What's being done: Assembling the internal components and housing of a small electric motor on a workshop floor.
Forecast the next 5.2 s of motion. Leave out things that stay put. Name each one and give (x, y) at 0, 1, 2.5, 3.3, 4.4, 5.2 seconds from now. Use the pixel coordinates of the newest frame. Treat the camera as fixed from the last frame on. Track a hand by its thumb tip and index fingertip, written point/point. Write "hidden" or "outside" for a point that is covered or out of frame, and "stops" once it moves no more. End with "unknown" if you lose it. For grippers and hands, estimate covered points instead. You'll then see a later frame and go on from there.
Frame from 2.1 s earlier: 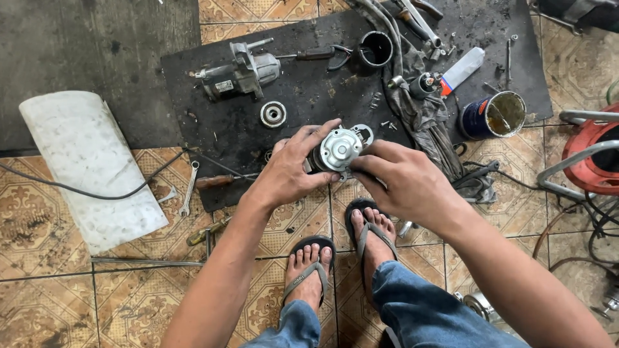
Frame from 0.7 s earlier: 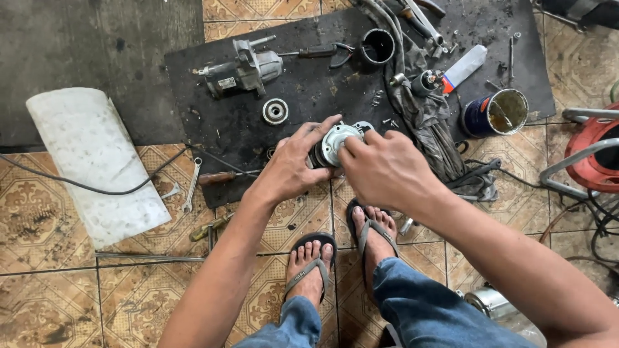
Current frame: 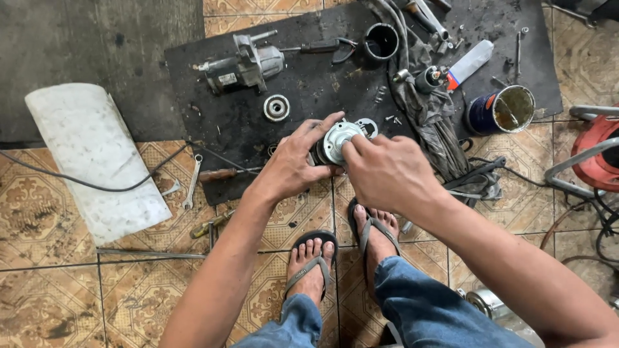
long thin bolt: (517, 56) (517, 56) (517, 56) (517, 56) (517, 56) (560, 22)
left hand: (347, 176)/(342, 114) (346, 173)/(344, 112) (345, 168)/(341, 113) (347, 168)/(352, 115) (349, 169)/(345, 116) (340, 161)/(333, 108)
right hand: (354, 165)/(360, 158) (351, 163)/(358, 161) (344, 163)/(363, 165) (410, 117)/(409, 109) (535, 74)/(538, 69) (601, 29)/(593, 31)

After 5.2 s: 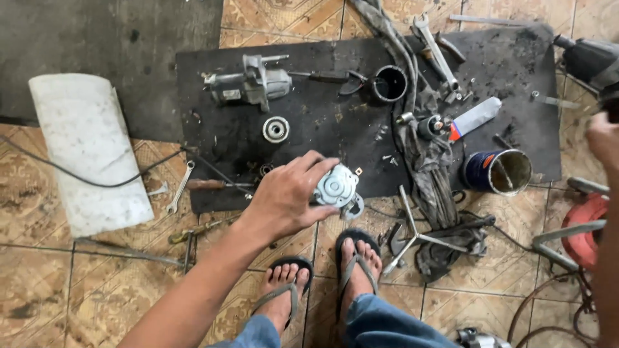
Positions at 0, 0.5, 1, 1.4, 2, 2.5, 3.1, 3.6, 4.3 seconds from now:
right hand: (598, 114)/(590, 114) (388, 158)/(382, 151) (381, 161)/(373, 154) (357, 179)/(351, 163) (371, 179)/(374, 175) (376, 177)/(373, 169) (368, 174)/(366, 171) (356, 174)/(370, 176) (356, 173)/(369, 170)

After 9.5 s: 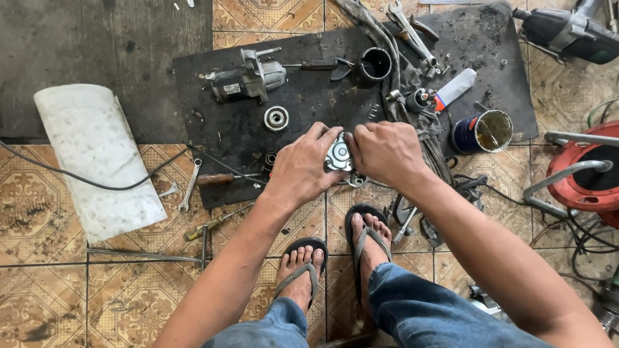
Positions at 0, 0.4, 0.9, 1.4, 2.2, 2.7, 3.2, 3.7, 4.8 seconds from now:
motor body with silver end cap: (339, 153) (340, 153) (346, 151) (345, 149) (344, 147) (356, 149) (355, 157) (354, 164) (339, 153)
Y-shaped socket wrench: (415, 208) (415, 208) (422, 198) (456, 139) (398, 102) (398, 114) (420, 95) (404, 110) (378, 109)
left hand: (345, 176)/(340, 130) (347, 176)/(341, 130) (346, 173)/(342, 128) (355, 151)/(349, 119) (361, 147)/(353, 123) (369, 136)/(369, 124) (373, 137)/(372, 132) (376, 146)/(380, 138) (339, 173)/(333, 125)
right hand: (355, 141)/(367, 144) (357, 140)/(373, 147) (432, 217)/(427, 197) (455, 158)/(439, 123) (381, 105)/(393, 112) (397, 117)/(401, 112) (440, 92)/(450, 96) (403, 126)/(403, 113) (387, 132)/(371, 117)

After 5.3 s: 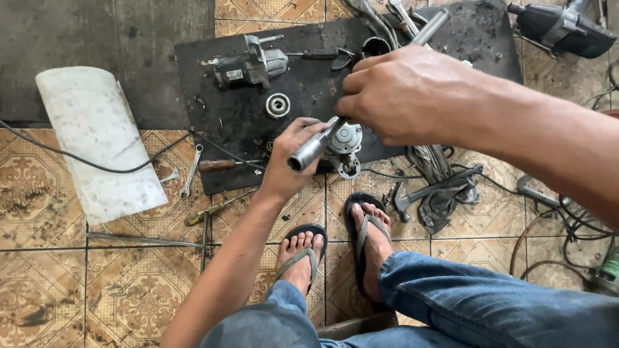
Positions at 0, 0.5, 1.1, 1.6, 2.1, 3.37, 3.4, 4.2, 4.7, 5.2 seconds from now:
motor body with silver end cap: (343, 137) (349, 150) (353, 150) (352, 145) (348, 144) (351, 143) (350, 144) (352, 140) (350, 146) (353, 145)
Y-shaped socket wrench: (372, 92) (359, 89) (404, 115) (368, 131) (361, 111) (387, 114) (387, 113) (392, 98) (383, 104) (385, 113)
left hand: (317, 157)/(330, 126) (350, 138)/(352, 118) (343, 140)/(360, 129) (349, 134)/(360, 124) (323, 180)/(316, 122) (350, 186)/(328, 128) (353, 185)/(328, 128) (337, 181)/(338, 122) (348, 175)/(341, 128) (349, 174)/(347, 129)
right hand: (363, 122)/(355, 112) (331, 124)/(361, 121) (408, 112)/(418, 115) (391, 120)/(397, 126) (406, 87)/(347, 113) (379, 131)/(384, 129) (380, 130)/(382, 125) (402, 105)/(372, 102) (365, 130)/(380, 115) (363, 100)/(374, 108)

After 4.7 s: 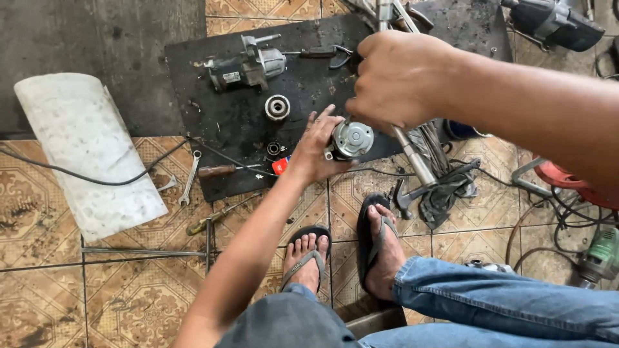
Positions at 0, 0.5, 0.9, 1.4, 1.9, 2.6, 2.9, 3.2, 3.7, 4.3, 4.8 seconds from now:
Y-shaped socket wrench: (389, 97) (392, 105) (398, 97) (384, 100) (373, 87) (374, 99) (379, 101) (377, 100) (393, 109) (403, 137) (410, 134)
right hand: (372, 124)/(386, 107) (368, 92)/(380, 101) (392, 113)/(393, 105) (385, 105)/(382, 100) (400, 102)/(384, 95) (384, 107)/(383, 101) (382, 109)/(401, 108) (390, 109)/(401, 106) (403, 121)/(398, 113) (413, 143)/(410, 137) (401, 149)/(408, 142)

